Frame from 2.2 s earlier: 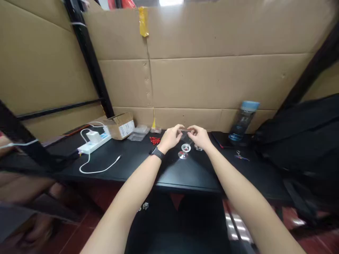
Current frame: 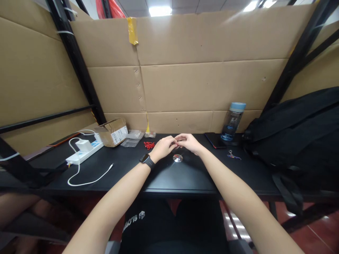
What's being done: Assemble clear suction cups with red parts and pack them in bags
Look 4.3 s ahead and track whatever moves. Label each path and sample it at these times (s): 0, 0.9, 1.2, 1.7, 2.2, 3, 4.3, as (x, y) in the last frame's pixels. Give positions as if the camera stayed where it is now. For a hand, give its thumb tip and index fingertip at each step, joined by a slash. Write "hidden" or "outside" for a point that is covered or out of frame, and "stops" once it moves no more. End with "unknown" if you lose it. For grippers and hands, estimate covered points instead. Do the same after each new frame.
clear suction cup: (177, 143) (193, 147) (192, 147) (192, 145) (192, 145) hidden hidden
clear suction cup: (178, 158) (178, 158) (178, 158) (178, 158) (178, 158) (177, 152) (177, 138)
left hand: (177, 145)/(177, 146) (145, 141)/(144, 142) (146, 138)/(146, 139) (141, 87)/(153, 86) (163, 46)/(166, 53) (171, 145)/(172, 145) (172, 139)/(171, 142)
right hand: (176, 144)/(174, 140) (191, 150)/(190, 143) (192, 153)/(189, 145) (134, 182)/(132, 181) (136, 208)/(138, 214) (177, 151)/(174, 150) (174, 145)/(173, 136)

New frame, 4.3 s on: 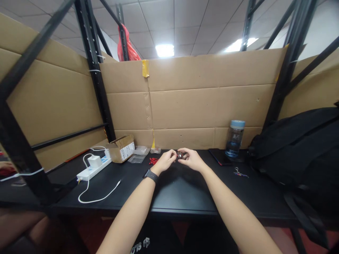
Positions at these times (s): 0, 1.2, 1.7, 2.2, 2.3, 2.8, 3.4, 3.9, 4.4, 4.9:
clear plastic bag: (155, 150) (155, 150) (156, 151) (157, 151) (158, 150) (164, 152) (171, 159) (176, 161) (181, 162) (181, 165)
clear suction cup: (181, 155) (196, 164) (198, 165) stops
left hand: (176, 156)/(176, 159) (163, 154)/(160, 158) (164, 155)/(159, 155) (162, 153)/(158, 151) (163, 153)/(158, 150) (170, 158)/(167, 155) (170, 162)/(171, 156) (173, 157)/(174, 159) (180, 156)/(181, 160) (180, 158)/(181, 159)
right hand: (179, 161)/(178, 152) (196, 168)/(195, 163) (200, 169)/(199, 164) (197, 167)/(196, 161) (197, 166)/(196, 161) (192, 163)/(191, 157) (187, 163)/(186, 157) (184, 164)/(181, 161) (184, 156)/(183, 158) (184, 156)/(183, 158)

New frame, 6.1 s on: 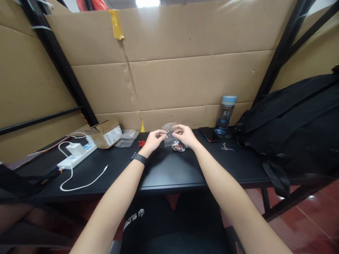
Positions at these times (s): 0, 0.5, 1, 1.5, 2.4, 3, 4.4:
clear plastic bag: (171, 134) (168, 137) (174, 135) (150, 120) (129, 133) stops
left hand: (167, 136)/(167, 134) (166, 136)/(164, 136) (167, 137)/(174, 132) (144, 125)/(146, 125) (169, 134)/(169, 136) (179, 146)/(182, 144) (177, 141)/(177, 141)
right hand: (173, 135)/(172, 129) (173, 138)/(172, 129) (178, 132)/(180, 125) (185, 130)/(186, 125) (202, 134)/(210, 127) (204, 141)/(209, 134) (178, 150)/(175, 146)

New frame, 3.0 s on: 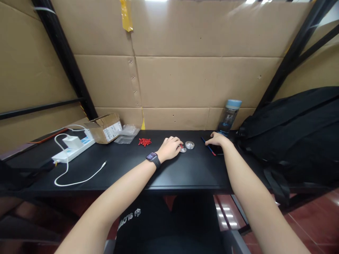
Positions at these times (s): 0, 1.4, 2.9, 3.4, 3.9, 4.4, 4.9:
clear suction cup: (183, 149) (184, 145) (182, 137) (184, 136) (189, 143) stops
small red plastic part: hidden hidden hidden (174, 137) (145, 139) hidden hidden
left hand: (181, 147)/(184, 145) (180, 141)/(180, 142) (177, 139)/(177, 141) (172, 136)/(171, 139) (145, 138)/(145, 138) (176, 146)/(180, 147) (173, 149)/(176, 150)
right hand: (205, 144)/(211, 136) (180, 150)/(177, 146) (179, 143)/(179, 132) (182, 141)/(181, 131) (189, 147)/(187, 139) stops

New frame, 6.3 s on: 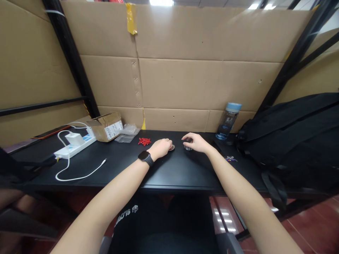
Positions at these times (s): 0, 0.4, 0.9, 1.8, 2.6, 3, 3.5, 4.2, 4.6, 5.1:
clear suction cup: (172, 147) (173, 147) (175, 151) (173, 152) (188, 145) stops
small red plastic part: hidden hidden (173, 148) (145, 138) hidden hidden hidden hidden hidden hidden
left hand: (169, 147)/(169, 149) (170, 147)/(172, 147) (171, 147)/(174, 150) (144, 139)/(146, 137) (150, 134)/(152, 133) (151, 135)/(153, 134) (153, 135)/(155, 135) (153, 136)/(156, 135) (154, 136)/(156, 135) (155, 138)/(158, 138)
right hand: (184, 144)/(182, 141) (185, 143)/(182, 140) (184, 143)/(182, 140) (175, 154)/(171, 154) (190, 142)/(188, 141) (195, 139)/(194, 137) (201, 144)/(211, 137) (201, 144)/(214, 134) (200, 142)/(206, 136) (197, 140)/(203, 135)

